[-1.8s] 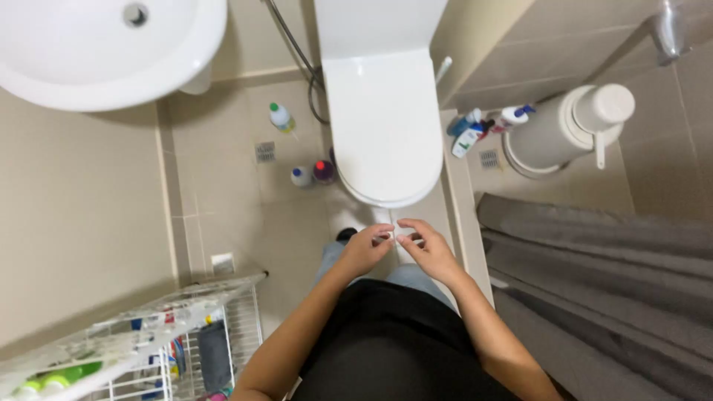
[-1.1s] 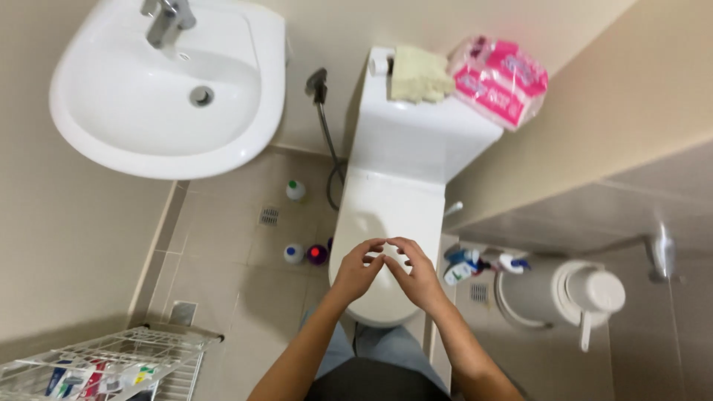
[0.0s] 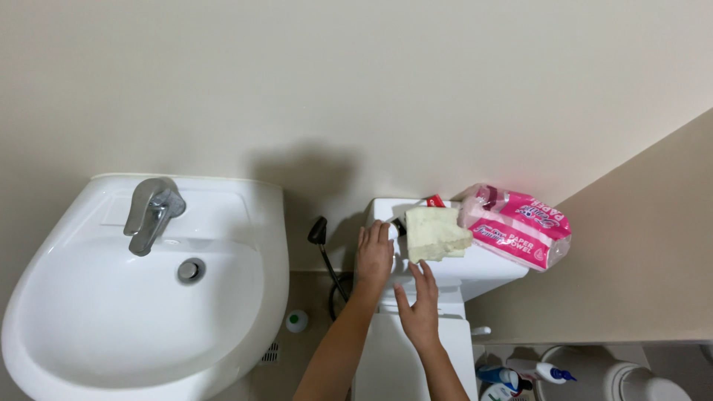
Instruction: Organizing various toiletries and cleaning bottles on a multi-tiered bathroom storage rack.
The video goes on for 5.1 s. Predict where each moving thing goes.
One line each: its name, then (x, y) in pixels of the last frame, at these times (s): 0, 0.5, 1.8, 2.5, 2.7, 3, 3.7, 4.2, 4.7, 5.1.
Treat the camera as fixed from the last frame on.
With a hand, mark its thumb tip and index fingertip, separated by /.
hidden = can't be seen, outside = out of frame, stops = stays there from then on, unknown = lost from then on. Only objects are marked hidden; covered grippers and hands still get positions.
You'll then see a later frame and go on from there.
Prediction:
red and white Colgate toothpaste tube: (405, 221) (371, 247) outside outside outside outside outside outside outside outside
left hand: (391, 242)/(387, 223) (373, 282)/(359, 269) outside outside outside outside outside outside outside outside
right hand: (396, 286)/(410, 263) (390, 293)/(405, 272) outside outside outside outside outside outside outside outside

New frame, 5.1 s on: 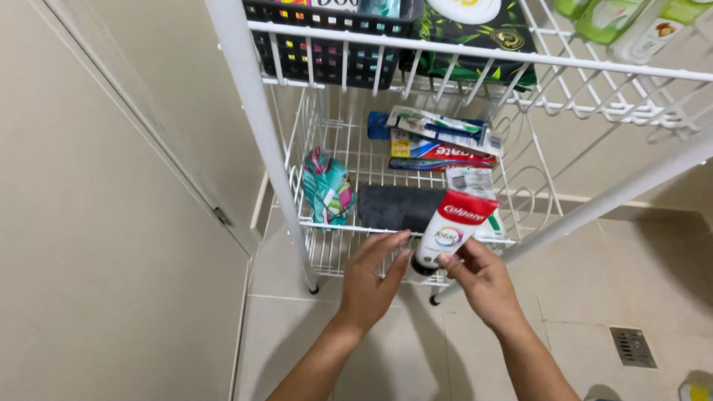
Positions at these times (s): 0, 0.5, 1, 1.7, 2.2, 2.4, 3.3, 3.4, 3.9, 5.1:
red and white Colgate toothpaste tube: (450, 233) (500, 131) (463, 140) (382, 113) (351, 97) (351, 93) (348, 83) (348, 83) (343, 94) (343, 94)
teal and pink sachet packet: (328, 187) (328, 187) (328, 187) (328, 187) (328, 187) (328, 187) (328, 187) (328, 187) (328, 187) (457, 155)
left hand: (408, 255)/(407, 233) (430, 216)/(430, 199) (426, 181)/(422, 169) (381, 166)/(372, 152) (374, 186)/(366, 166) (379, 190)/(374, 170) (375, 193)/(366, 169) (376, 191)/(367, 168) (366, 194)/(364, 179) (430, 200)/(422, 167)
right hand: (443, 258)/(440, 241) (482, 153)/(484, 144) (458, 162)/(461, 153) (387, 134)/(386, 127) (356, 110)/(356, 107) (357, 105)/(357, 97) (344, 105)/(364, 91) (346, 109)/(364, 96) (343, 134)/(348, 121) (484, 153)/(486, 162)

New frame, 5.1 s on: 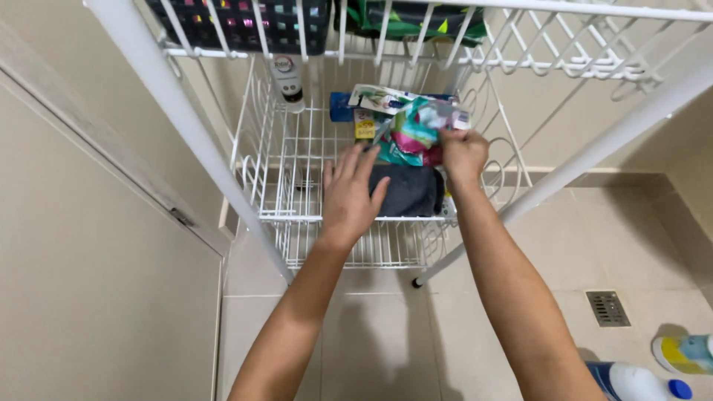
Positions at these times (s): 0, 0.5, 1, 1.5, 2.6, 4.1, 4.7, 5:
teal and pink sachet packet: (414, 131) (404, 134) (398, 144) (406, 133) (406, 133) hidden hidden hidden
left hand: (386, 180)/(375, 146) (384, 151)/(381, 127) (394, 160)/(385, 149) (417, 209)/(409, 181) unknown
right hand: (443, 129)/(446, 138) (416, 155)/(430, 150) (405, 157)/(403, 148) (427, 197)/(434, 165) unknown

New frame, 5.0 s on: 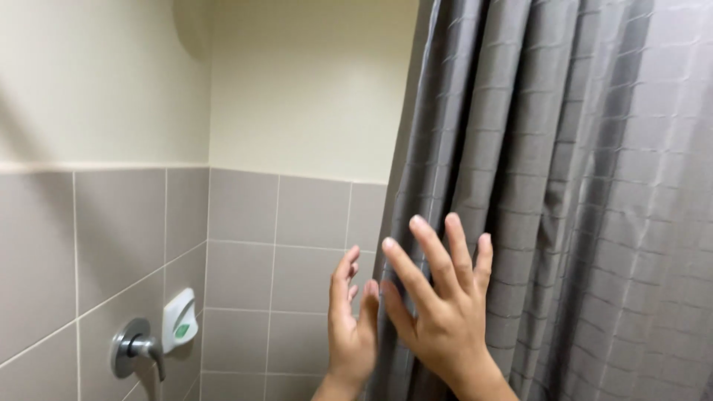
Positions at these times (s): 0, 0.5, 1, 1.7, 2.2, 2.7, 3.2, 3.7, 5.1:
gray shower curtain: (546, 200) (610, 203) (632, 227) (579, 198) (556, 254) (594, 316) outside outside hidden
left hand: (372, 286)/(355, 253) (413, 230)/(410, 201) (536, 239)/(540, 228) (563, 241)/(560, 227) (561, 293)/(532, 266) (594, 400)/(565, 367) outside outside outside
right hand: (385, 280)/(389, 244) (411, 215)/(410, 186) (545, 205)/(539, 179) (553, 205)/(571, 172) (540, 271)/(557, 238) (596, 384)/(603, 347) outside outside outside

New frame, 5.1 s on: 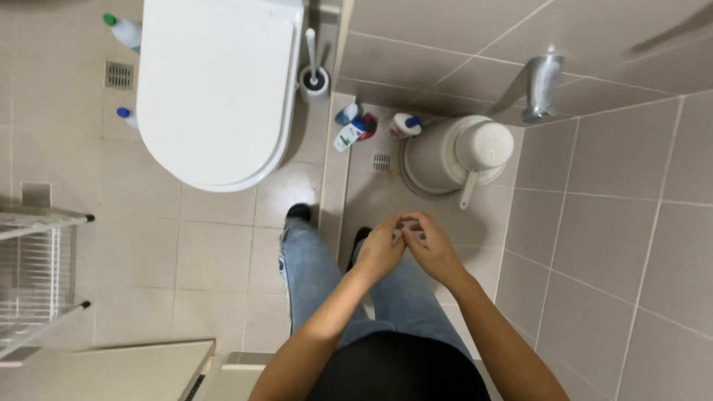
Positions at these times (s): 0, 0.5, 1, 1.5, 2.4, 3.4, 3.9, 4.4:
white shampoo bottle with blue cap: (350, 135) (350, 135) (350, 135) (350, 135) (340, 155) (359, 161) (355, 159) (354, 168)
blue bottle with white cap: (348, 114) (348, 114) (348, 114) (348, 114) (342, 103) (337, 137) (335, 137) (334, 147)
red bottle with black pump: (368, 126) (368, 126) (368, 126) (368, 126) (368, 126) (368, 126) (365, 130) (374, 149)
left hand: (403, 235)/(400, 216) (351, 172)/(349, 161) (342, 153)/(339, 144) (343, 150)/(340, 143) (335, 148)/(334, 137) (348, 156)/(351, 146) (348, 156)/(348, 143) (347, 165)/(347, 151)
right hand: (404, 231)/(402, 218) (354, 167)/(357, 158) (354, 136)/(362, 118) (354, 133)/(369, 119) (347, 117)/(358, 108) (364, 130)/(366, 128) (371, 135)/(372, 123) (377, 152)/(379, 145)

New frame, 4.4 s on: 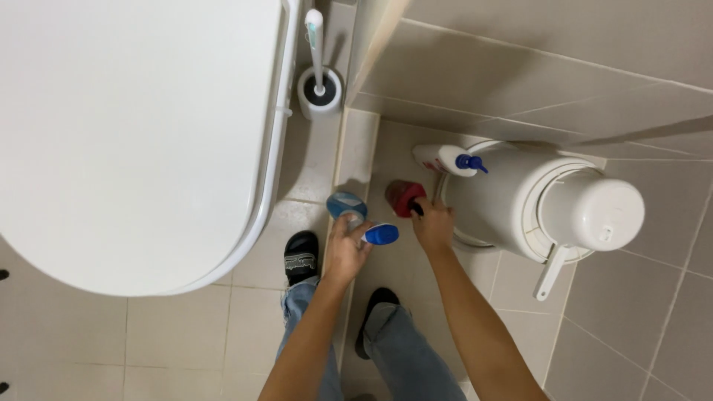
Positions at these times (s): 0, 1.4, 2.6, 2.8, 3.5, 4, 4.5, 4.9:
white shampoo bottle with blue cap: (377, 235) (13, 387) (44, 239) (14, 272) outside (404, 275) (422, 222) (411, 234)
blue bottle with white cap: (348, 208) outside outside outside stops
red bottle with black pump: (405, 198) (130, 288) (111, 184) (119, 184) stops
left hand: (369, 244)/(370, 221) outside outside outside outside (410, 307)/(401, 277) (428, 236)/(418, 215) (415, 247)/(407, 227)
right hand: (414, 214)/(417, 202) outside outside outside outside (468, 276)/(480, 251) (477, 180)/(483, 159) (447, 191)/(451, 178)

